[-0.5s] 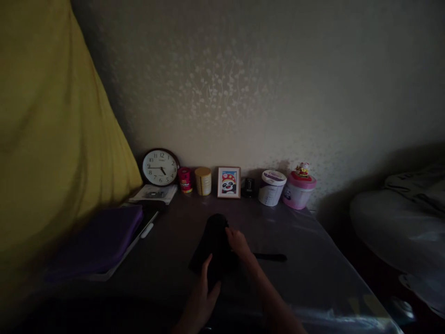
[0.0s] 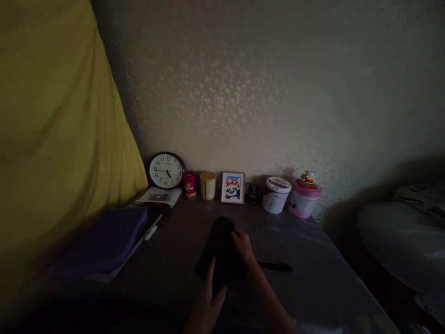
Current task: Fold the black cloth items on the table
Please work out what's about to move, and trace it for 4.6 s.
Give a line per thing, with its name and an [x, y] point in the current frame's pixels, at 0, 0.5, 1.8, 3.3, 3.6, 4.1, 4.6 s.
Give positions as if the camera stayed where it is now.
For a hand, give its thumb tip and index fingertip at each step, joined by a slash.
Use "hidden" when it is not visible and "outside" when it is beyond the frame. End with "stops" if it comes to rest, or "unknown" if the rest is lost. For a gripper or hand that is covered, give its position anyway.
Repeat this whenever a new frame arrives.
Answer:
left hand: [223, 284]/[214, 259] [224, 287]/[212, 267] [223, 291]/[213, 268] stops
right hand: [233, 232]/[230, 232] [224, 234]/[224, 229] [223, 243]/[221, 235] [228, 227]/[225, 221] [246, 235]/[243, 234] [234, 241]/[232, 234] [230, 232]/[227, 238]

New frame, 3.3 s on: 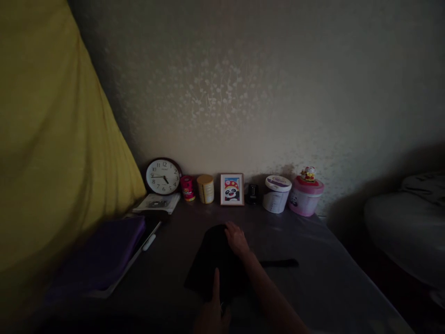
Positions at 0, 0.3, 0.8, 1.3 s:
right hand: [228, 232]/[225, 225] [248, 239]/[244, 238] [235, 246]/[233, 239] [230, 238]/[228, 244]

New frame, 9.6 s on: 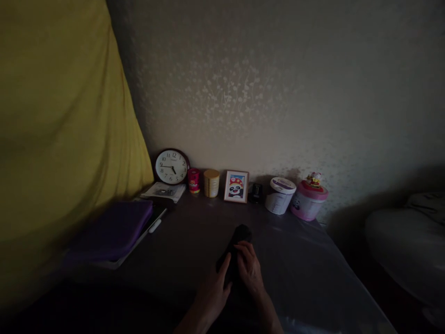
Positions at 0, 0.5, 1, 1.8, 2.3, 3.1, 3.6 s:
left hand: [228, 284]/[229, 254] [228, 283]/[232, 257] [227, 286]/[227, 257] [216, 299]/[218, 263] [209, 296]/[226, 265] [209, 294]/[221, 263] [211, 280]/[209, 258]
right hand: [239, 253]/[234, 248] [247, 259]/[244, 259] [234, 250]/[233, 250] [246, 244]/[242, 241] [232, 251]/[221, 246] [270, 264]/[265, 258] [271, 265]/[265, 259]

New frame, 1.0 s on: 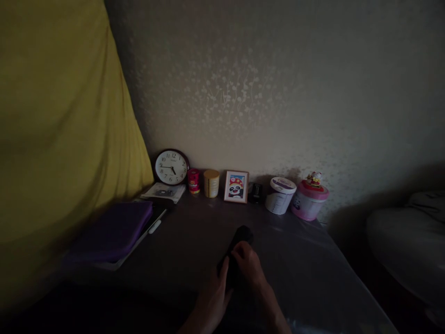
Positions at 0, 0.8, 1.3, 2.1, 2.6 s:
left hand: [227, 287]/[227, 257] [216, 300]/[218, 263] [209, 297]/[226, 266] [209, 295]/[221, 264] [211, 281]/[209, 258]
right hand: [234, 250]/[233, 251] [246, 245]/[241, 241] [232, 252]/[221, 246] [270, 264]/[265, 259] [271, 265]/[265, 259]

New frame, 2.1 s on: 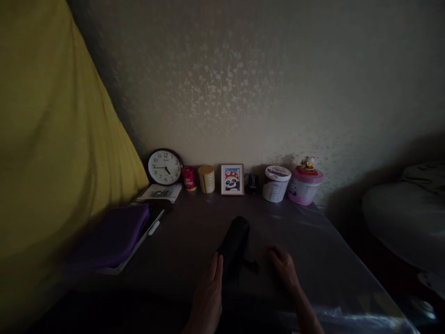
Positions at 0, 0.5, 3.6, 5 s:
black folding umbrella: [233, 249] [226, 248] [237, 245] [244, 252]
left hand: [212, 287]/[221, 256] [213, 273]/[210, 252] [226, 275]/[217, 257] unknown
right hand: [270, 251]/[265, 247] [270, 252]/[265, 247] [268, 252]/[265, 247] [236, 223]/[232, 224]

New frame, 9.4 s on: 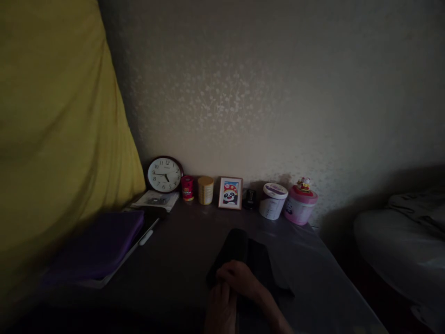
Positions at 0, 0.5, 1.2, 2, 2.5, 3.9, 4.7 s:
left hand: [230, 306]/[235, 282] [227, 306]/[234, 280] [226, 314]/[228, 277] [226, 314]/[228, 277] [225, 309]/[229, 284] [229, 305]/[234, 277] [226, 307]/[229, 279]
right hand: [220, 268]/[218, 280] [228, 254]/[222, 257] [264, 240]/[260, 237] [262, 255]/[261, 254] [231, 244]/[233, 237] [234, 262]/[227, 258] [225, 266]/[218, 266]

